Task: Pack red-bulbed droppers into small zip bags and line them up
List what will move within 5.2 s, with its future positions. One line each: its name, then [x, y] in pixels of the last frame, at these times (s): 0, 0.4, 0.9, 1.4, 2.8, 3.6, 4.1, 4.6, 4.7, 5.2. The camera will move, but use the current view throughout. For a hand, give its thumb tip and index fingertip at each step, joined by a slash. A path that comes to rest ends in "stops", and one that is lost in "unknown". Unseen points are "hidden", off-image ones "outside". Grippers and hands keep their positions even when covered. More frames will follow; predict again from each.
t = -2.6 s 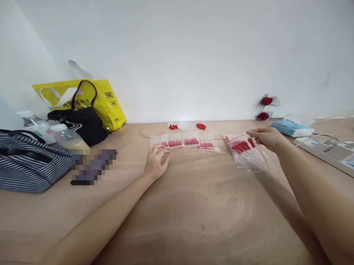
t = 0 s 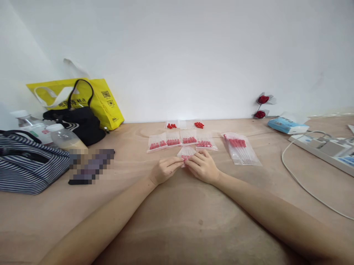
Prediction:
zip bag of red-bulbed droppers: [187, 155] [186, 155] [188, 155] [186, 154] [200, 138] [205, 141] stops
zip bag of red-bulbed droppers: [241, 149] [241, 149] [241, 149] [241, 149] [241, 149] [237, 152] [240, 149] [210, 149] [195, 147] [182, 153]
left hand: [180, 166]/[185, 165] [178, 166]/[186, 165] [180, 165]/[188, 167] [174, 161]/[179, 162] [179, 165]/[186, 158] [180, 166]/[184, 165] [181, 166]/[184, 165] [183, 157]/[179, 144] [183, 155]/[178, 142] [172, 157]/[177, 152]
right hand: [189, 163]/[186, 165] [189, 163]/[187, 163] [189, 165]/[187, 167] [201, 158]/[199, 159] [206, 148]/[206, 147] [226, 137]/[232, 136] [240, 132]/[242, 136] [209, 124]/[212, 128] [198, 125]/[200, 129] [194, 150]/[191, 150]

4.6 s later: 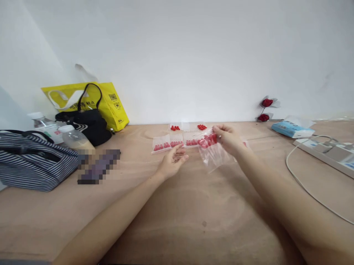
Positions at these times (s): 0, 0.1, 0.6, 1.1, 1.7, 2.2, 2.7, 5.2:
zip bag of red-bulbed droppers: [213, 151] [199, 148] [186, 154] [185, 159] [186, 158] [184, 157] [185, 158] [192, 143]
left hand: [186, 158]/[183, 146] [187, 156]/[182, 144] [176, 158]/[181, 154] [182, 170]/[184, 171] [175, 168]/[179, 167] [179, 168]/[183, 167] [177, 168]/[183, 168] [177, 166]/[179, 165]
right hand: [213, 126]/[216, 130] [202, 128]/[204, 131] [198, 152]/[195, 152] [199, 164]/[197, 165] [200, 162]/[200, 165] [185, 166]/[185, 167] [192, 163]/[191, 165] [241, 139]/[245, 142]

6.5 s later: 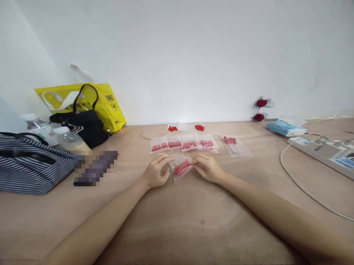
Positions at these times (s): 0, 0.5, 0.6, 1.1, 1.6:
left hand: [169, 168]/[175, 162] [181, 187]/[183, 178] [180, 182]/[183, 178] [175, 175]/[178, 175] [172, 171]/[174, 172]

